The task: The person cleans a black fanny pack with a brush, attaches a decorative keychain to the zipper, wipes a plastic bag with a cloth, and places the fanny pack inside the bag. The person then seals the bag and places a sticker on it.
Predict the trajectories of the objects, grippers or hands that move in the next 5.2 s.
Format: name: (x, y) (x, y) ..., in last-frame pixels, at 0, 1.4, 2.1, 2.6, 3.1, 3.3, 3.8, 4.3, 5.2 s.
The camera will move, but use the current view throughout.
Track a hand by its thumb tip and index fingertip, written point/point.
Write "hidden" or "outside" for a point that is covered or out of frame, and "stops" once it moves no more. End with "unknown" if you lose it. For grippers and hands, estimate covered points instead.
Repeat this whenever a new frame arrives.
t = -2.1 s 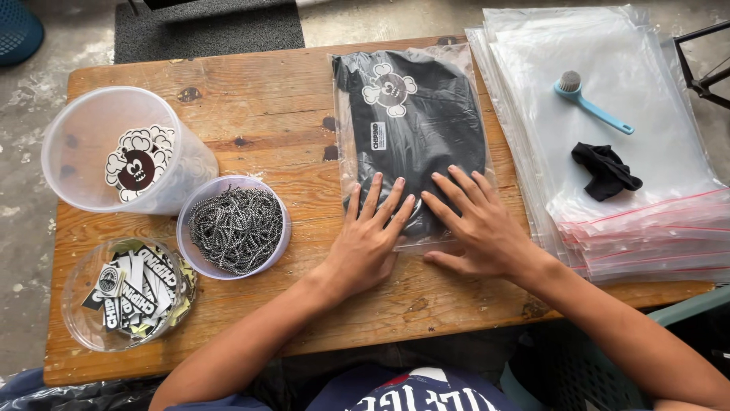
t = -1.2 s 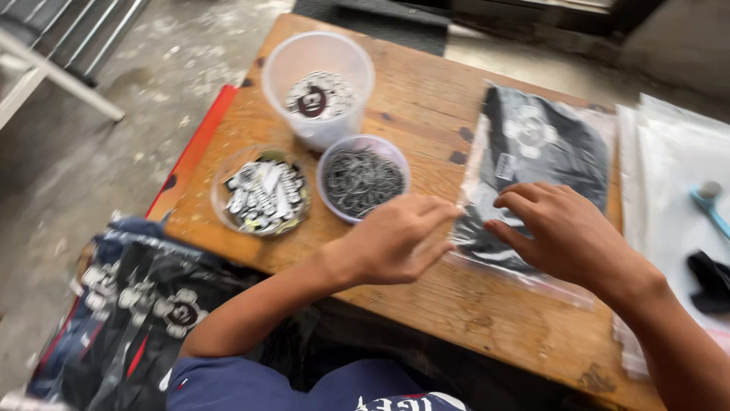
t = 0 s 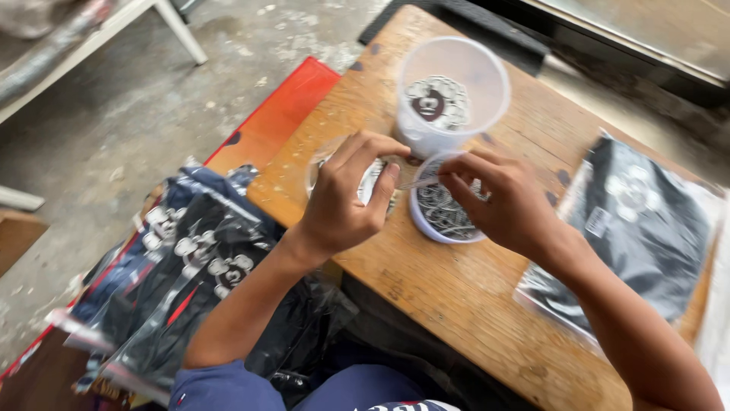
clear zip bag containing black fanny pack: (625, 245) (659, 254) (634, 247) stops
white-lettered logo sticker: (427, 180) (627, 260) (614, 254) stops
left hand: (395, 164)/(411, 154) (618, 319)/(623, 319) (576, 316)/(590, 303) (566, 319)/(581, 300) (557, 316)/(572, 295) (556, 315)/(573, 295) (565, 319)/(582, 312) (565, 318)/(583, 312) (571, 320)/(587, 311)
right hand: (448, 179)/(439, 173) (599, 319)/(648, 283) (638, 386)/(649, 383) (683, 383)/(688, 386) (672, 379)/(678, 386) (673, 378)/(675, 383) (667, 371)/(669, 376) (659, 367)/(659, 376) (645, 350)/(646, 358)

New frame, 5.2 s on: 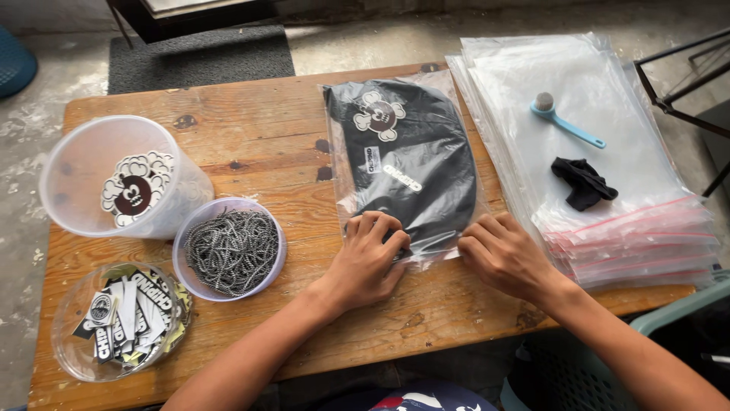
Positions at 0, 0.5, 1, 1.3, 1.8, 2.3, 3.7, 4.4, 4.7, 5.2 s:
left hand: (403, 262)/(404, 249) (400, 265)/(402, 248) (400, 266)/(404, 249) (401, 266)/(404, 249) (402, 265)/(405, 249) (402, 267)/(404, 249) (399, 269)/(404, 251) (397, 268)/(405, 251) (396, 268)/(405, 252) (391, 271)/(405, 249)
right hand: (460, 243)/(466, 248) (456, 250)/(460, 252) (453, 250)/(457, 252) (447, 251)/(449, 253) (449, 250)/(452, 253) (446, 252)/(448, 252) (430, 253)/(433, 256) (427, 254)/(432, 256) stops

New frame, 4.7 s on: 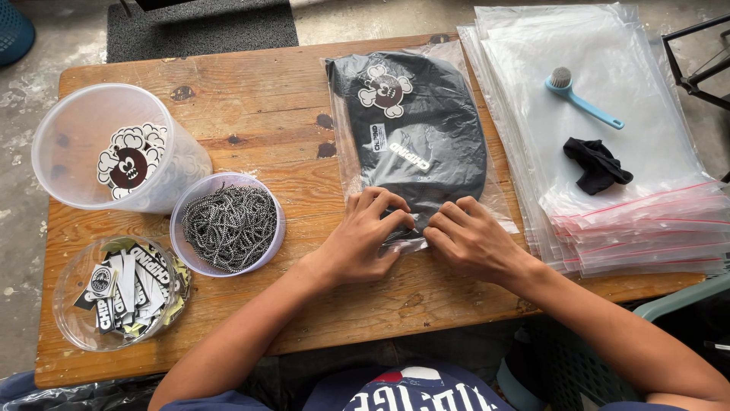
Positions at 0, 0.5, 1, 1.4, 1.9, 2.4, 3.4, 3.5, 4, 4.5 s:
left hand: (397, 248)/(406, 231) (391, 251)/(407, 228) (388, 246)/(403, 223) (393, 246)/(401, 223) (368, 256)/(399, 223) (370, 255)/(400, 224) (376, 240)/(402, 222) (379, 220)/(405, 218) (377, 206)/(407, 214) (375, 205)/(407, 212)
right hand: (430, 232)/(432, 236) (426, 234)/(430, 239) (418, 236)/(426, 241) (408, 237)/(417, 241) (410, 237)/(417, 240) (410, 236)/(415, 239) (400, 242)/(404, 243) (399, 242)/(404, 243) (393, 243)/(398, 246) (390, 245)/(393, 246)

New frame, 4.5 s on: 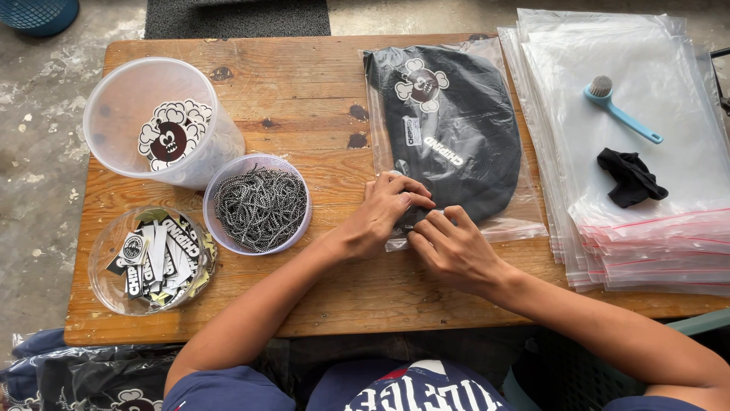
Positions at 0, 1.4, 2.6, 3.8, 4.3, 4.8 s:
clear zip bag containing black fanny pack: (446, 139) (454, 161) (436, 202) stops
white-lettered logo sticker: (444, 151) (439, 168) hidden hidden hidden hidden
left hand: (406, 197)/(436, 208) (448, 245)/(423, 234) (418, 219)/(420, 215) (452, 176)/(460, 136) (443, 164)/(459, 144) (445, 166)/(459, 145)
right hand: (416, 238)/(419, 239) (483, 80)/(513, 91) (459, 203)/(444, 177) (410, 242)/(441, 177) (410, 241)/(440, 178) (414, 243)/(454, 184)

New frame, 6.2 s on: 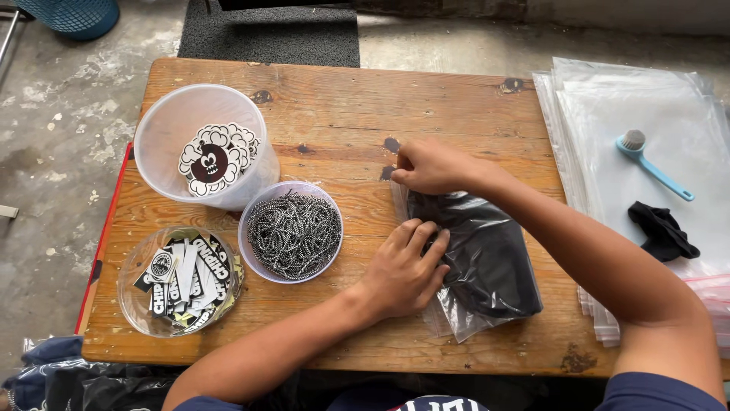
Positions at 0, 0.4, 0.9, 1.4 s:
right hand: (393, 176)/(404, 176) (397, 180)/(407, 183) (398, 184)/(412, 186) (402, 194)/(420, 190)

